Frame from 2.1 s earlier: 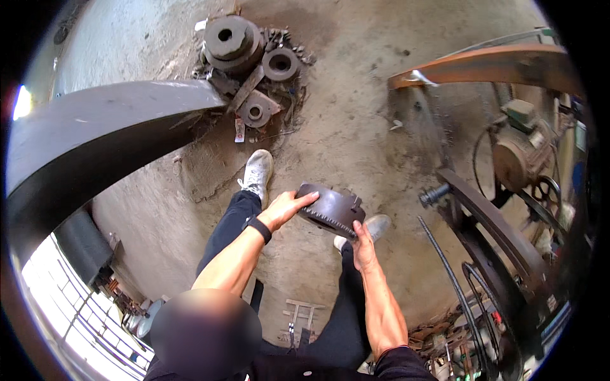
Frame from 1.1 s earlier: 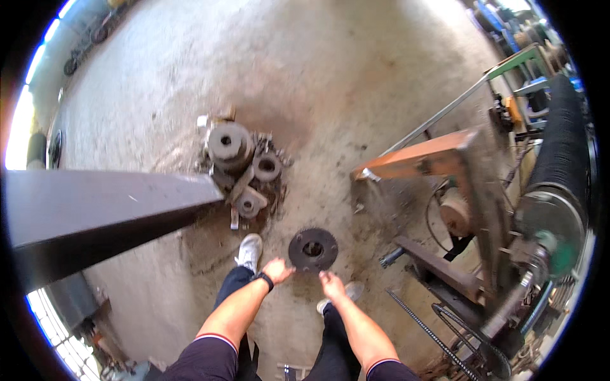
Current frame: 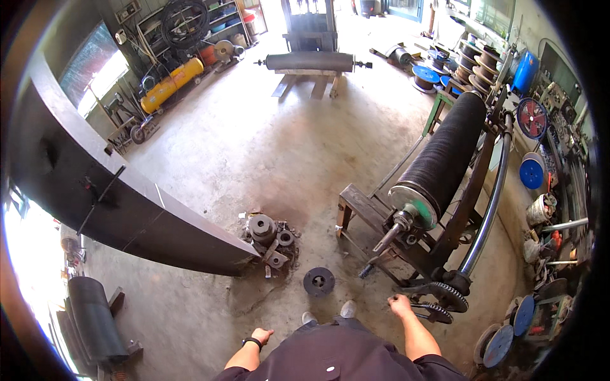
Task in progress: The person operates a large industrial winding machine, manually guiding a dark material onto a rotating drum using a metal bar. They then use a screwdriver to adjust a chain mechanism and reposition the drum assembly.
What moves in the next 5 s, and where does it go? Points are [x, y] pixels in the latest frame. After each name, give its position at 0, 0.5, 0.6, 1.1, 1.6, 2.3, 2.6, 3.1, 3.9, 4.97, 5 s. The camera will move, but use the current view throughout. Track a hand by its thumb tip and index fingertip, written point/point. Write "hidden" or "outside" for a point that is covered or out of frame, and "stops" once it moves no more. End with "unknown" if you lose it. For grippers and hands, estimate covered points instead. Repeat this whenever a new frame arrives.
large drum wound with dark material: [442, 157] [442, 157] [442, 157] [442, 157] [442, 157] [442, 157] [442, 157] [467, 134] stops
left hand: [273, 330]/[269, 337] [266, 312]/[266, 314] [261, 311]/[261, 312] [261, 286]/[262, 288] [281, 200]/[279, 200] [276, 144]/[272, 147] [320, 121]/[318, 120] [429, 108]/[436, 102] [458, 110]/[466, 106] [464, 107]/[471, 104] [464, 107]/[471, 104]
right hand: [388, 299]/[392, 299] [350, 301]/[360, 304] [346, 305]/[349, 302] [371, 256]/[374, 257] [348, 180]/[350, 172] [428, 157]/[443, 162] [434, 134]/[448, 136] [469, 119]/[481, 120] [479, 125]/[486, 138] [484, 125]/[488, 137] [485, 126]/[488, 137]

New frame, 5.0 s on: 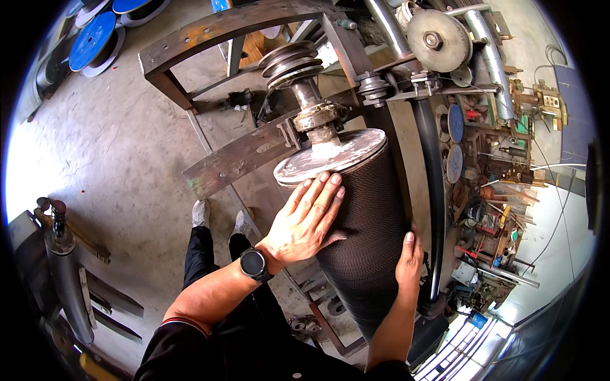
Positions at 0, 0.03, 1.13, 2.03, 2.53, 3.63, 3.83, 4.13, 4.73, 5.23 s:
left hand: [340, 236]/[340, 189] [340, 236]/[340, 189] [338, 238]/[337, 191] [335, 238]/[333, 192] [334, 238]/[334, 193] [329, 238]/[326, 194] stops
right hand: [411, 235]/[414, 221] [413, 233]/[415, 220] [411, 224]/[411, 216] [400, 241]/[409, 219] [389, 250]/[408, 231] [391, 248]/[407, 228] [398, 240]/[409, 220] [410, 228]/[412, 211] [405, 238]/[419, 216] [388, 240]/[408, 212]

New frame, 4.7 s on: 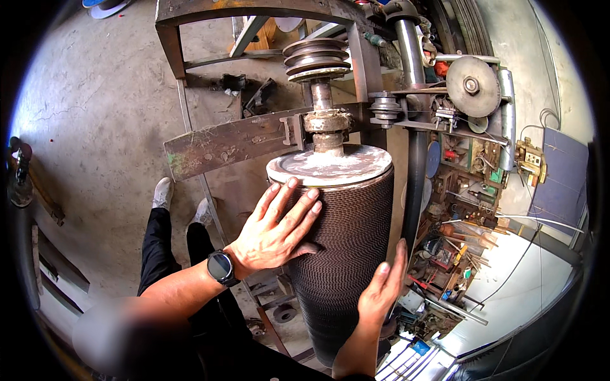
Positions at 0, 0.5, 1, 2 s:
large drum wound with dark material: [338, 243] [338, 242] [338, 244] [306, 268]
right hand: [388, 263]/[402, 244] [372, 263]/[392, 237] [400, 244]/[403, 225] [289, 235]/[322, 190]

